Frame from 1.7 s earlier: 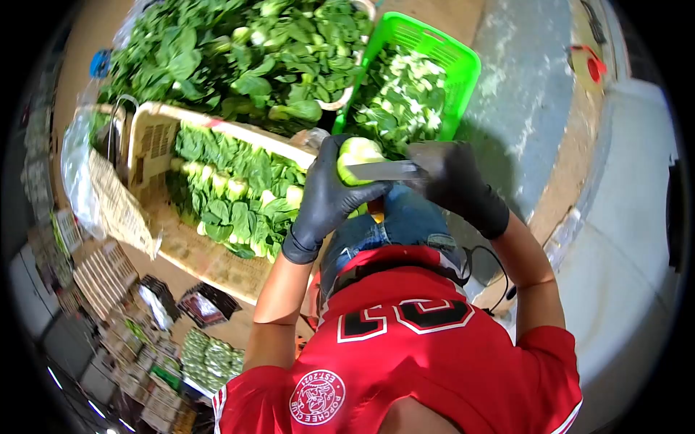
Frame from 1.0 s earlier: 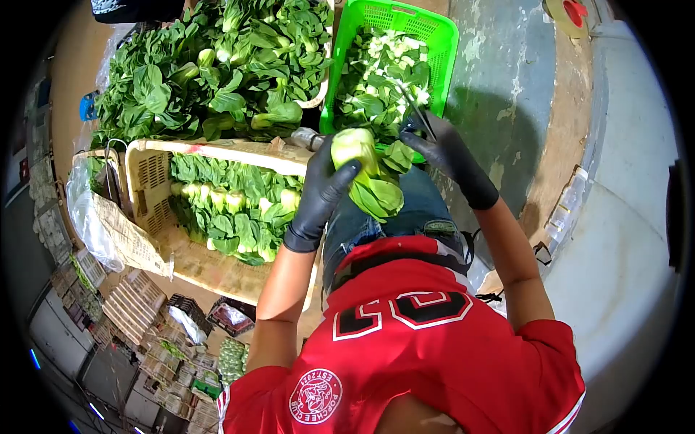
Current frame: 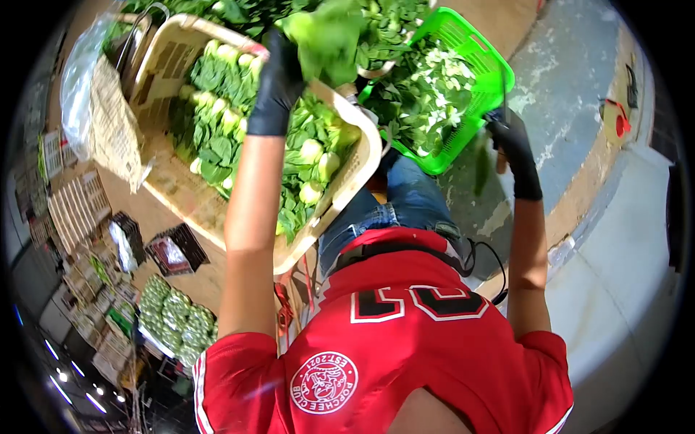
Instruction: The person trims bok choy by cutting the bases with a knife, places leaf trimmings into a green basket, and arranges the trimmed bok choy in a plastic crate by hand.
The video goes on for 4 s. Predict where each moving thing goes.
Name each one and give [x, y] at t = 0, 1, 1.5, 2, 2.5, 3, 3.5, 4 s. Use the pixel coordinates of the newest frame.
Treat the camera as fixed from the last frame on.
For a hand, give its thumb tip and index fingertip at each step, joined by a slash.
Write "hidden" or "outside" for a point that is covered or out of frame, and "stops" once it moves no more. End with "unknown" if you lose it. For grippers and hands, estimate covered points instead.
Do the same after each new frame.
wooden-handled knife: [504, 113] [480, 135] [460, 153] [508, 130] [490, 117] [411, 56] [398, 154] [456, 132]
bok choy head: hidden [283, 164] [388, 139] [411, 168] [497, 184] [427, 103] [349, 42] [349, 42]
bok choy head: hidden hidden hidden hidden [309, 171] [324, 162] [294, 156] [440, 158]
left hand: [277, 32]/[309, 27] [243, 182]/[242, 156] [459, 169]/[449, 120] [483, 150]/[468, 114] [411, 118]/[395, 85] [334, 170]/[319, 157] [286, 163]/[269, 130] [449, 175]/[442, 133]
right hand: [490, 123]/[488, 119] [430, 145]/[434, 145] [474, 158]/[488, 156] [486, 160]/[490, 137] [483, 150]/[468, 133] [395, 66]/[393, 71] [407, 156]/[416, 156] [468, 149]/[476, 153]

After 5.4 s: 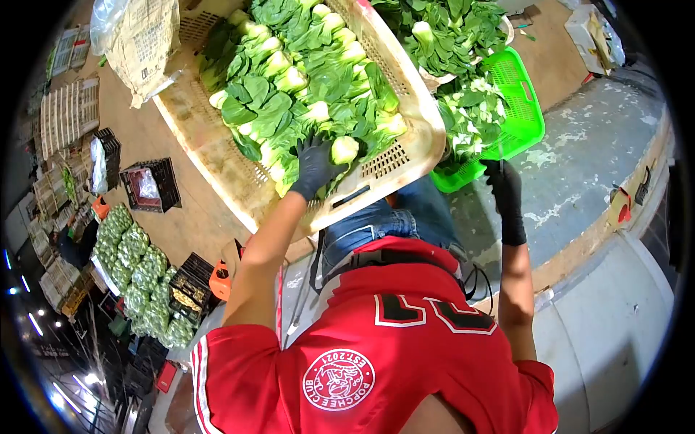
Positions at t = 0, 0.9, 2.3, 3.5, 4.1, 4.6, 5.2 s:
wooden-handled knife: [501, 158] [523, 212] [550, 159] [386, 158] [516, 192] [552, 200] [559, 178]
bok choy head: [341, 152] [531, 200] [490, 174] hidden hidden hidden hidden
bok choy head: hidden hidden hidden [349, 174] [505, 189] [525, 204] [516, 200]
left hand: [346, 166]/[333, 141] [528, 227]/[533, 185] [514, 168]/[510, 153] [345, 199]/[324, 141] [512, 205]/[512, 158] [530, 218]/[532, 173] [540, 184]/[532, 160]
right hand: [490, 165]/[485, 162] [529, 221]/[540, 224] [539, 180]/[529, 178] [384, 189]/[377, 139] [522, 203]/[531, 207] [540, 211]/[551, 186] [541, 189]/[559, 179]

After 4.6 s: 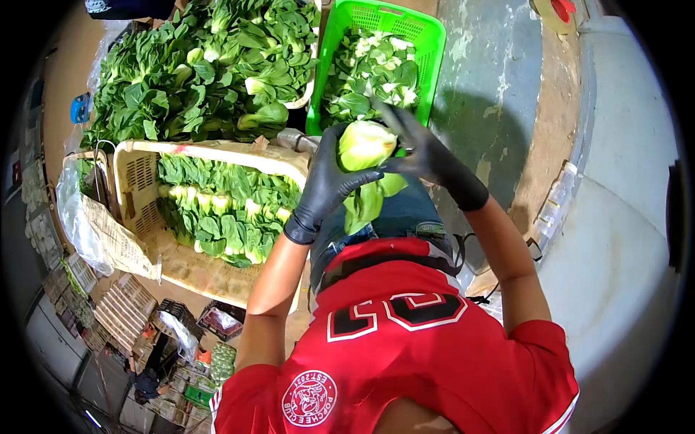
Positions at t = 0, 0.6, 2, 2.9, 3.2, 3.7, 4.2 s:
wooden-handled knife: [394, 125] [404, 83] [211, 123] [248, 169] [305, 181] [417, 124] [385, 96]
bok choy head: hidden hidden [213, 199] [257, 169] [304, 162] [356, 152] [376, 161]
left hand: [382, 172]/[352, 128] [352, 137]/[344, 115] [219, 203]/[211, 200] [237, 212]/[208, 176] [309, 193]/[270, 155] [375, 173]/[343, 118] [365, 131]/[360, 108]
right hand: [383, 156]/[382, 113] [396, 116]/[408, 82] [209, 143]/[221, 141] [253, 206]/[247, 174] [332, 180]/[340, 164] [395, 154]/[397, 101] [385, 126]/[379, 118]

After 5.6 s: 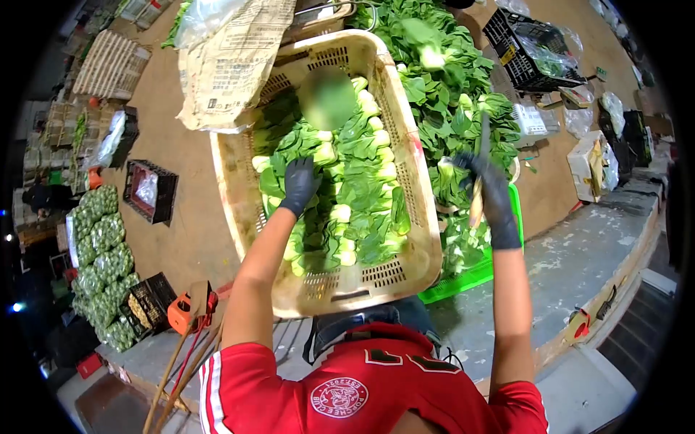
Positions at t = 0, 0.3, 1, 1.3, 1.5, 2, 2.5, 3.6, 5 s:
wooden-handled knife: [483, 157] [465, 247] [482, 303] [482, 288] [512, 329] [508, 326] [503, 249] hidden [501, 318]
bok choy head: hidden [316, 146] [487, 285] [490, 326] [494, 327] [477, 352] [519, 229] hidden hidden
bok choy head: hidden hidden hidden hidden hidden hidden hidden [353, 209] [504, 318]
left hand: [317, 176]/[313, 160] [325, 159]/[320, 144] [476, 301]/[492, 274] [479, 337]/[502, 315] [488, 341]/[505, 314] [493, 326]/[499, 319] [332, 220]/[328, 205] [334, 187]/[336, 167] [495, 328]/[512, 307]
right hand: [475, 159]/[463, 157] [452, 253]/[446, 256] [489, 309]/[492, 311] [474, 309]/[472, 311] [498, 336]/[501, 324] [498, 338]/[493, 334] [525, 235]/[517, 220] [449, 262]/[443, 266] [499, 328]/[503, 327]

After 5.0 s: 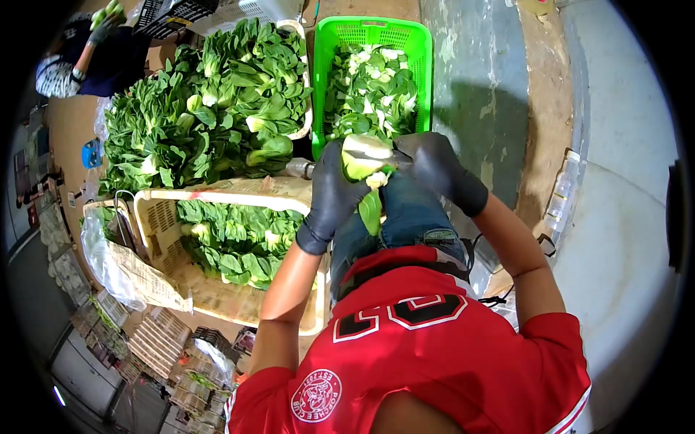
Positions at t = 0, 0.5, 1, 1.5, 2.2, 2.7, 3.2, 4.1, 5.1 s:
wooden-handled knife: [380, 156] [396, 130] hidden hidden [155, 259] [142, 427] [294, 222] [387, 99] [133, 149]
bok choy head: [366, 163] [354, 121] hidden hidden hidden hidden hidden hidden hidden
bok choy head: hidden hidden hidden [194, 238] [207, 269] [219, 251] [274, 210] [340, 195] [111, 167]
left hand: [377, 181]/[354, 145] [360, 141]/[324, 114] [206, 253]/[194, 252] [205, 232]/[194, 235] [193, 279]/[199, 261] [195, 262]/[203, 243] [300, 227]/[259, 199] [337, 175]/[332, 135] [221, 292]/[213, 292]
right hand: [395, 164]/[403, 153] [395, 132]/[400, 124] [343, 170]/[351, 169] [309, 193]/[316, 190] [227, 353]/[221, 331] [226, 380]/[214, 363] [310, 216]/[318, 203] [381, 132]/[382, 124] [127, 154]/[136, 156]

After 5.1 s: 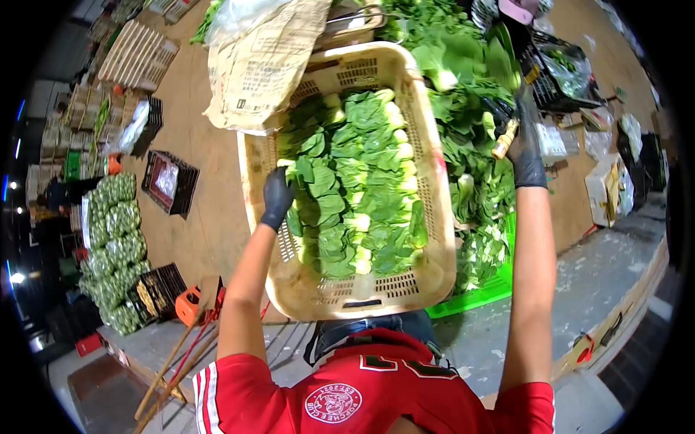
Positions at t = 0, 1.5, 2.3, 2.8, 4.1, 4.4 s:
wooden-handled knife: [517, 109] [530, 326] [533, 343] [541, 340] [520, 306] [513, 299]
bok choy head: [289, 174] [522, 309] [522, 343] [512, 354] [474, 175] hidden
left hand: [290, 182]/[285, 169] [513, 330]/[532, 294] [513, 353]/[540, 325] [533, 324]/[540, 307] [474, 141]/[490, 147] [403, 28]/[399, 29]
right hand: [515, 101]/[501, 101] [525, 329]/[529, 334] [523, 346]/[532, 335] [528, 350]/[525, 338] [511, 309]/[511, 315] [504, 306]/[503, 311]

